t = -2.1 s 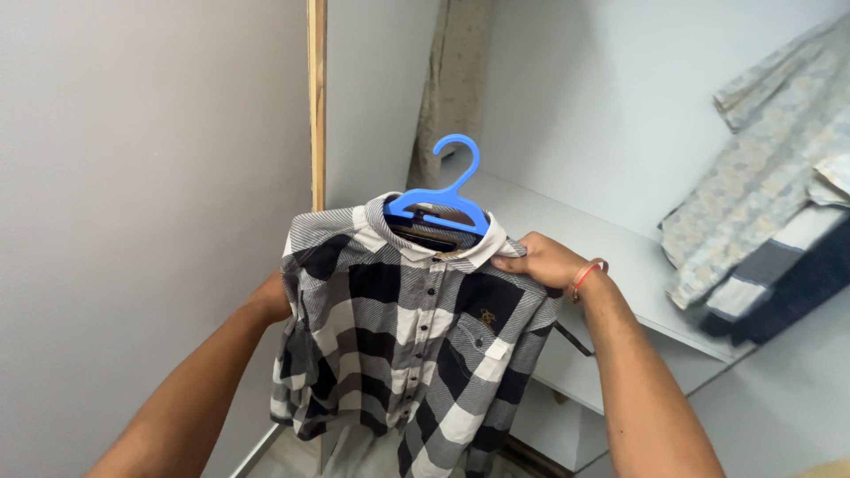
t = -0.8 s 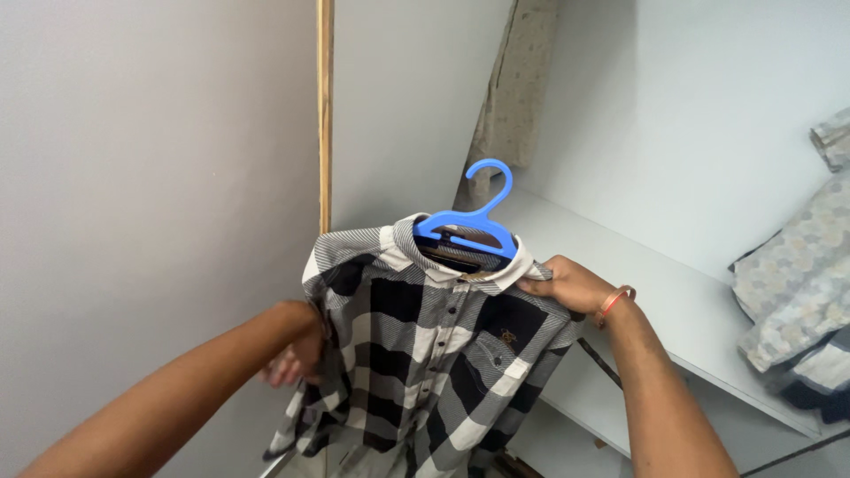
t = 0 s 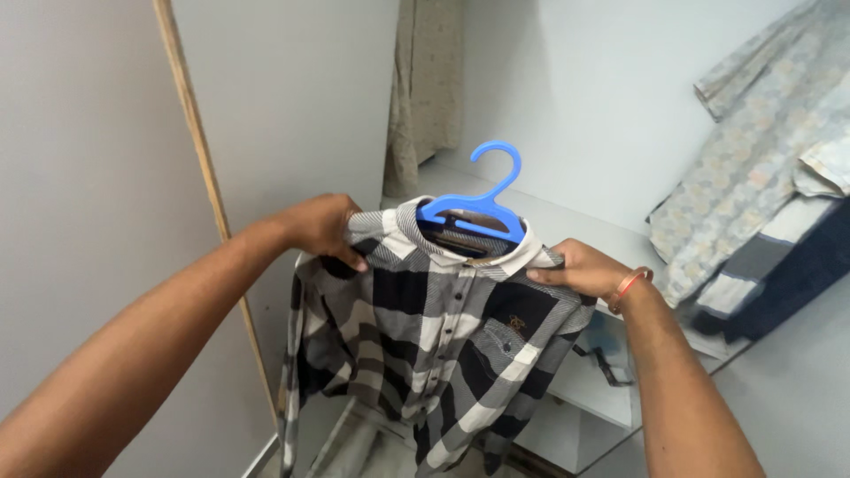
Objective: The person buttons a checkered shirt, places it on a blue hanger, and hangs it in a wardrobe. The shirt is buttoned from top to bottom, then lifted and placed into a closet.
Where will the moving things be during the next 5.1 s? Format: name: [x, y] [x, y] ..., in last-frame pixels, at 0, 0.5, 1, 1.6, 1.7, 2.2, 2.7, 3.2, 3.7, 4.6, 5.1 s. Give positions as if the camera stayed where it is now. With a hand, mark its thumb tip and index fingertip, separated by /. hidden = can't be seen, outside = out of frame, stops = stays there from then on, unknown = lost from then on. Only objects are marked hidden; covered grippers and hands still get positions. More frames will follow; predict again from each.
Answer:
black and white checkered shirt on blue hanger: [436, 339] [443, 322] [437, 290] [444, 267] [442, 266] [449, 265] [465, 268] [471, 264] [478, 254] [475, 198] [465, 172]
left hand: [360, 270]/[362, 243] [382, 229]/[345, 224] [384, 171]/[371, 168] [382, 152]/[358, 158] [381, 148]/[357, 155] [386, 144]/[362, 148] [406, 142]/[392, 141] [410, 128]/[394, 132] [423, 107]/[402, 111] [431, 46]/[395, 48] [422, 20]/[389, 20]
right hand: [528, 280]/[527, 281] [547, 268]/[546, 255] [562, 211]/[560, 215] [559, 183]/[559, 176] [557, 178]/[556, 172] [565, 174]/[565, 166] [582, 169]/[589, 160] [590, 168]/[618, 125] [588, 160]/[629, 117] [582, 107]/[609, 72] [566, 71]/[591, 41]

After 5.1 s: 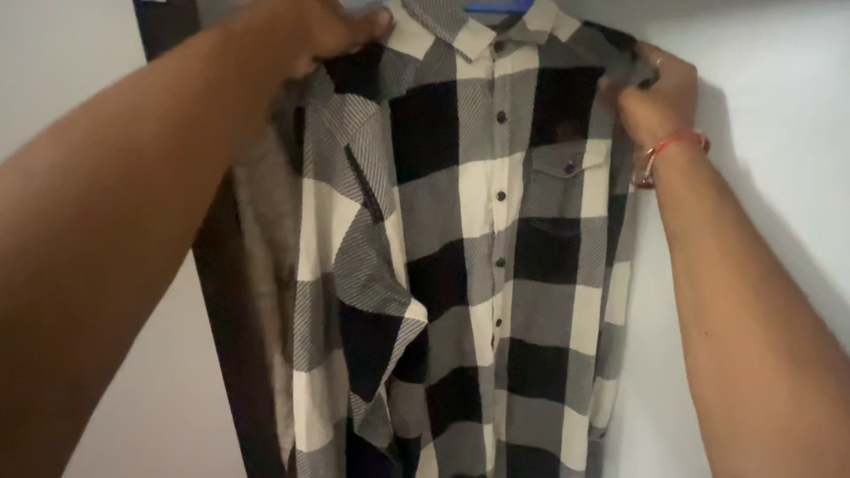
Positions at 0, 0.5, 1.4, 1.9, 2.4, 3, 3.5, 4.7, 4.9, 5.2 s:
black and white checkered shirt on blue hanger: [465, 232] [410, 198] [375, 176] [356, 153] [367, 171] stops
left hand: [390, 23]/[349, 34] outside/[271, 1] [301, 4]/[249, 9] outside [338, 82]/[327, 75] [366, 105]/[349, 99] [382, 134]/[368, 129] [445, 198]/[430, 196] [459, 218]/[443, 215] [474, 246]/[457, 242]
right hand: [602, 87]/[633, 46] [513, 39]/[537, 5] [443, 60]/[471, 32] [426, 59]/[432, 38] [396, 96]/[397, 89] [391, 114]/[391, 109] [413, 136]/[412, 132] [491, 204]/[490, 199] [506, 220]/[503, 214] [522, 244]/[519, 240]

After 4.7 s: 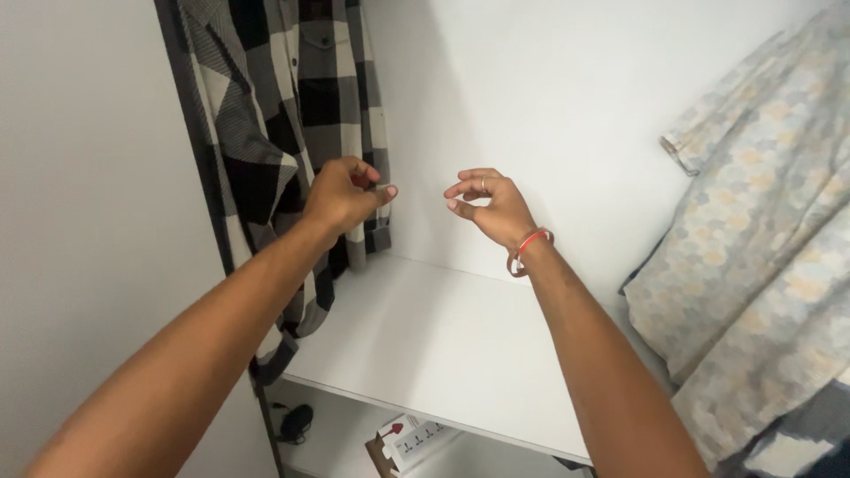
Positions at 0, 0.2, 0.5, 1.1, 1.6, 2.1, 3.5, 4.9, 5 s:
left hand: [394, 194]/[375, 186] [411, 223]/[390, 216] [428, 261]/[406, 254] [439, 320]/[415, 307] [435, 352]/[412, 335] [476, 427]/[454, 404] outside outside outside
right hand: [448, 206]/[446, 199] [464, 230]/[461, 222] [481, 263]/[478, 256] [495, 334]/[491, 324] [484, 371]/[481, 358] [512, 450]/[512, 435] outside outside outside

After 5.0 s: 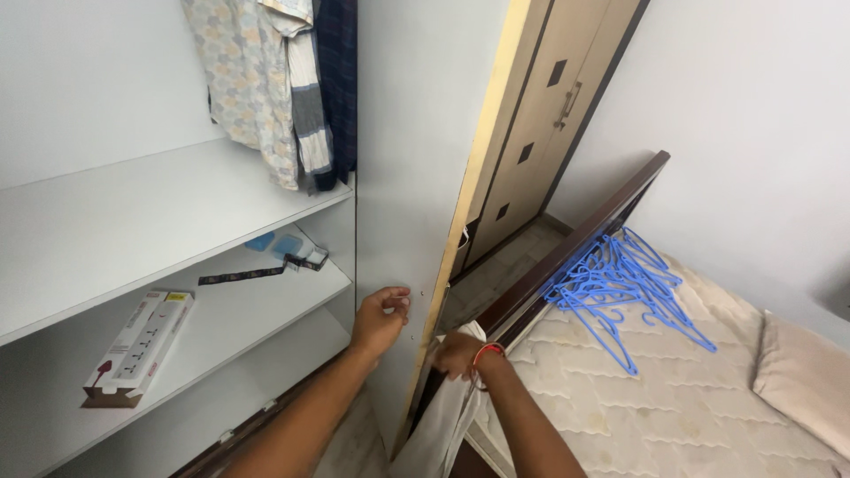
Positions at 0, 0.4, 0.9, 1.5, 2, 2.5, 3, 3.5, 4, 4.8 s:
light wood wardrobe door: [416, 186] [410, 192] [397, 193] [314, 197] [264, 198] [217, 194] [215, 131] [235, 119] [238, 125] [208, 176]
left hand: [407, 301]/[410, 293] [414, 306]/[407, 295] [383, 335]/[381, 322] [292, 380]/[295, 374] [225, 369]/[229, 365] [136, 364]/[140, 356] [81, 330]/[82, 326] [59, 343]/[57, 343] [27, 399]/[24, 400] outside
right hand: [446, 373]/[453, 372] [442, 285]/[433, 276] [414, 287]/[406, 282] [322, 287]/[320, 294] [244, 294]/[248, 308] [164, 291]/[170, 303] [127, 246]/[138, 258] [129, 212]/[142, 223] [123, 216]/[136, 228] [99, 347]/[112, 360]

